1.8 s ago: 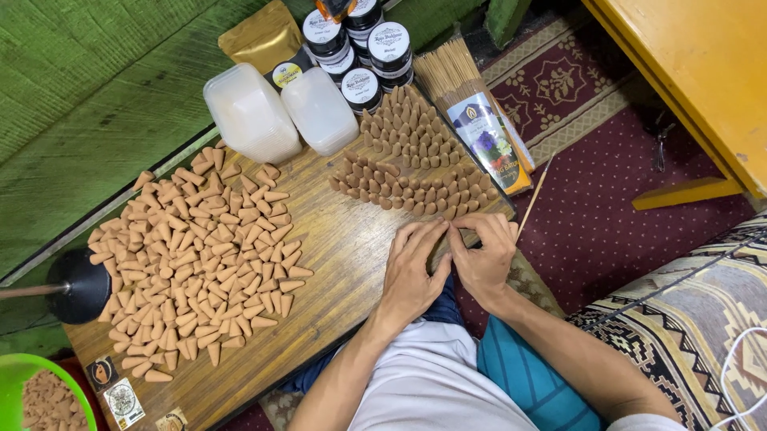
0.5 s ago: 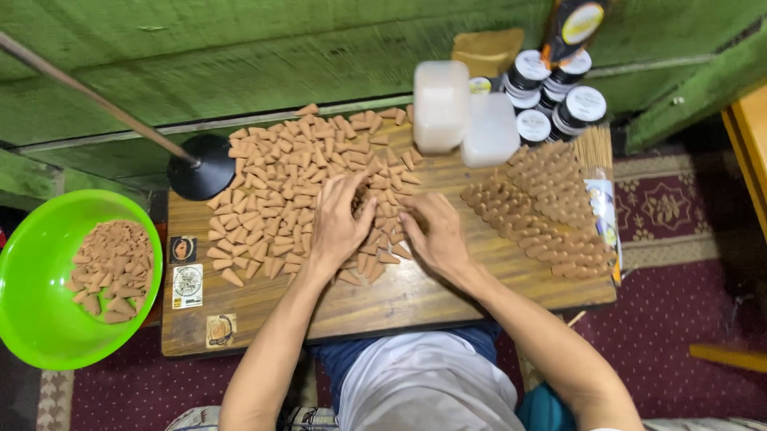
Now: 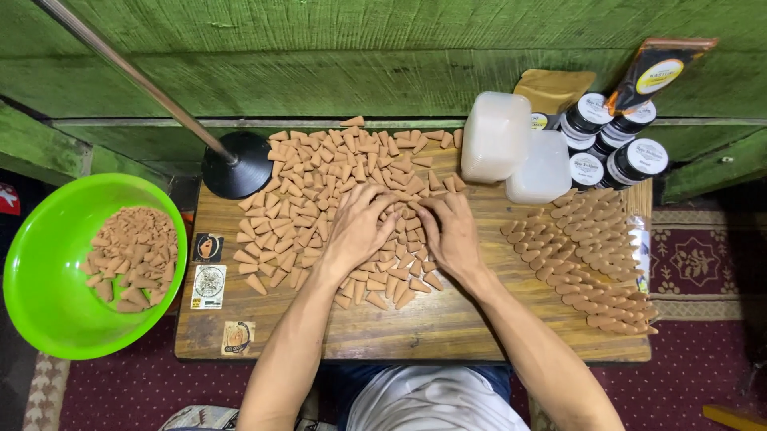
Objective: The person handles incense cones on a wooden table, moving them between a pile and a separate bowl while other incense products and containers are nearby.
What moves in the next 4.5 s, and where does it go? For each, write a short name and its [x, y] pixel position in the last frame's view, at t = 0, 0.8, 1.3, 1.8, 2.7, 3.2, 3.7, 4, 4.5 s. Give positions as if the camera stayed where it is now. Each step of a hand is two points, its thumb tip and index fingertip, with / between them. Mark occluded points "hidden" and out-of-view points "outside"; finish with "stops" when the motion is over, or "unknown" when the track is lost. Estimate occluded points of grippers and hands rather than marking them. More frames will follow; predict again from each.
brown incense cone: hidden hidden hidden hidden hidden [404, 149] [416, 191] [476, 263] [568, 331]
left hand: [394, 218]/[396, 203] [382, 210]/[390, 197] [402, 175]/[415, 153] [406, 170]/[406, 149] [404, 173]/[403, 146] [396, 173]/[400, 138] [420, 207]/[414, 186] [474, 268]/[475, 255] [564, 332]/[566, 324]
right hand: [421, 213]/[419, 207] [422, 219]/[421, 207] [425, 165]/[427, 136] [419, 161]/[431, 135] [411, 156]/[413, 143] [411, 158]/[407, 150] [421, 207]/[420, 189] [478, 272]/[479, 257] [565, 340]/[569, 331]

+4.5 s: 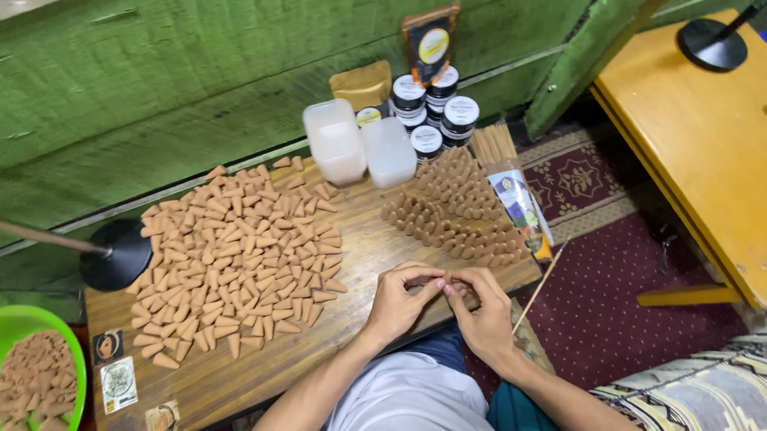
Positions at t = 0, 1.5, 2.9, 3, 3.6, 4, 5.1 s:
brown incense cone: [446, 278] [473, 262] [477, 260] [476, 261] hidden hidden hidden
left hand: [443, 281]/[445, 273] [466, 277]/[469, 268] [465, 276]/[473, 268] [465, 276]/[472, 268] [345, 303]/[349, 292] [250, 328]/[244, 315] [241, 325]/[239, 314]
right hand: [444, 286]/[446, 277] [480, 269]/[483, 264] [476, 268]/[477, 267] [476, 268]/[477, 268] [355, 296]/[350, 286] [283, 304]/[277, 300] [277, 302]/[267, 295]

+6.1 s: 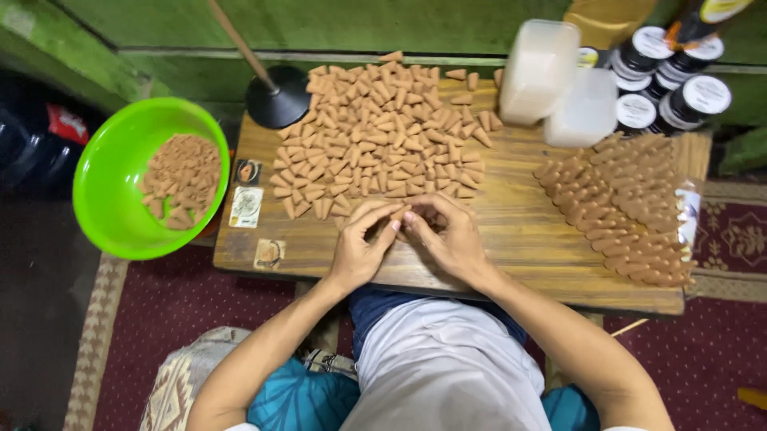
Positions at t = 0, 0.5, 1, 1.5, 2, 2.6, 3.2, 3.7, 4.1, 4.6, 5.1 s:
brown incense cone: [404, 210] [525, 257] [610, 259] [610, 260] [609, 258] [608, 259] hidden hidden hidden hidden hidden
brown incense cone: hidden hidden hidden hidden hidden hidden hidden [375, 206] [375, 200] [381, 202] [463, 217]
left hand: [395, 222]/[400, 204] [527, 260]/[534, 245] [601, 264]/[610, 254] [602, 263]/[602, 256] [600, 263]/[600, 258] [599, 264]/[598, 259] [477, 249]/[484, 243] [366, 209]/[359, 202] [371, 208]/[368, 204] [378, 211]/[380, 202] [456, 220]/[461, 211]
right hand: [405, 219]/[405, 208] [526, 264]/[534, 252] [605, 280]/[618, 263] [602, 280]/[612, 267] [601, 278]/[607, 266] [604, 279]/[610, 266] [483, 248]/[488, 240] [383, 215]/[387, 209] [383, 212]/[387, 207] [388, 209]/[388, 203] [466, 233]/[466, 219]

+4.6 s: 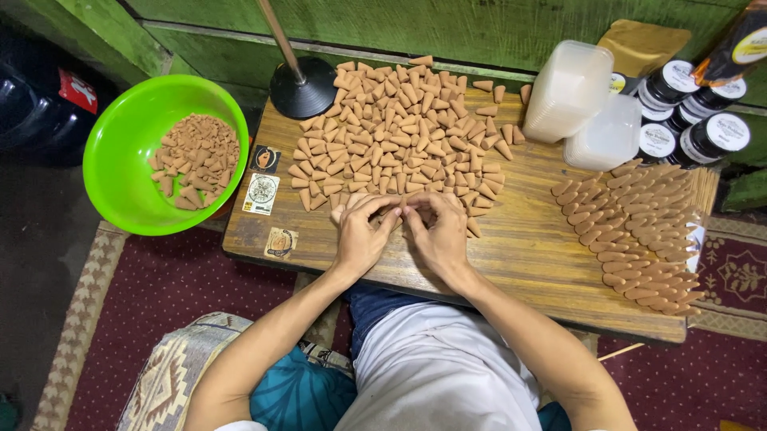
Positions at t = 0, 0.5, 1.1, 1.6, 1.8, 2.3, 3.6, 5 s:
brown incense cone: [403, 205] [486, 228] [607, 270] [622, 270] [620, 271] [619, 270] hidden hidden
left hand: [399, 213]/[402, 204] [477, 230]/[484, 221] [599, 275]/[611, 264] [604, 272]/[618, 267] [601, 271]/[616, 267] [602, 269]/[616, 266] [362, 214]/[353, 198] [375, 224]/[373, 213]
right hand: [408, 212]/[408, 206] [488, 245]/[490, 230] [591, 295]/[609, 274] [597, 294]/[615, 275] [598, 294]/[613, 278] [593, 292]/[604, 280] [396, 206]/[390, 200] [379, 220]/[377, 219]

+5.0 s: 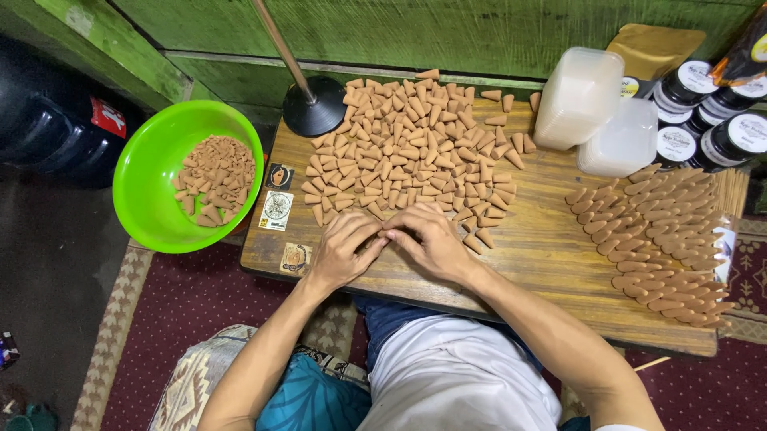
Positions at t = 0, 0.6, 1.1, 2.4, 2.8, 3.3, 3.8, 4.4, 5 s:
brown incense cone: [382, 231] [414, 238] [554, 278] [625, 273] [623, 273] [631, 275] [634, 271] [631, 275] [627, 276]
left hand: [385, 239]/[383, 229] [412, 241]/[413, 229] [546, 279]/[554, 269] [619, 278]/[626, 269] [611, 278]/[620, 268] [628, 281]/[627, 268] [635, 275]/[636, 268] [625, 278]/[635, 266] [615, 276]/[625, 269]
right hand: [389, 236]/[387, 234] [420, 247]/[414, 238] [553, 294]/[552, 278] [592, 310]/[606, 288] [592, 309]/[604, 291] [591, 309]/[602, 296] stops

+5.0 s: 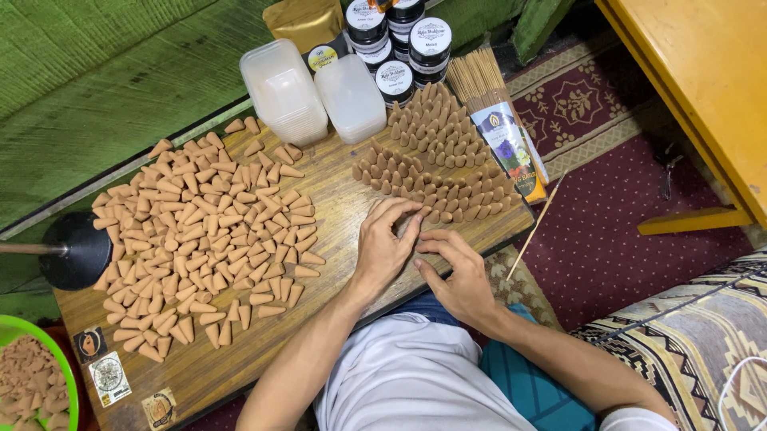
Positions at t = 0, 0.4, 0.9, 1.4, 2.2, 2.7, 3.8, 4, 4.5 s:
left hand: [418, 217]/[421, 206] [422, 218]/[419, 205] [423, 215]/[418, 210] [416, 219]/[416, 207] [419, 220]/[418, 210] [418, 222]/[418, 211] [419, 222]/[416, 213] [419, 226]/[415, 213] [393, 243]/[393, 237]

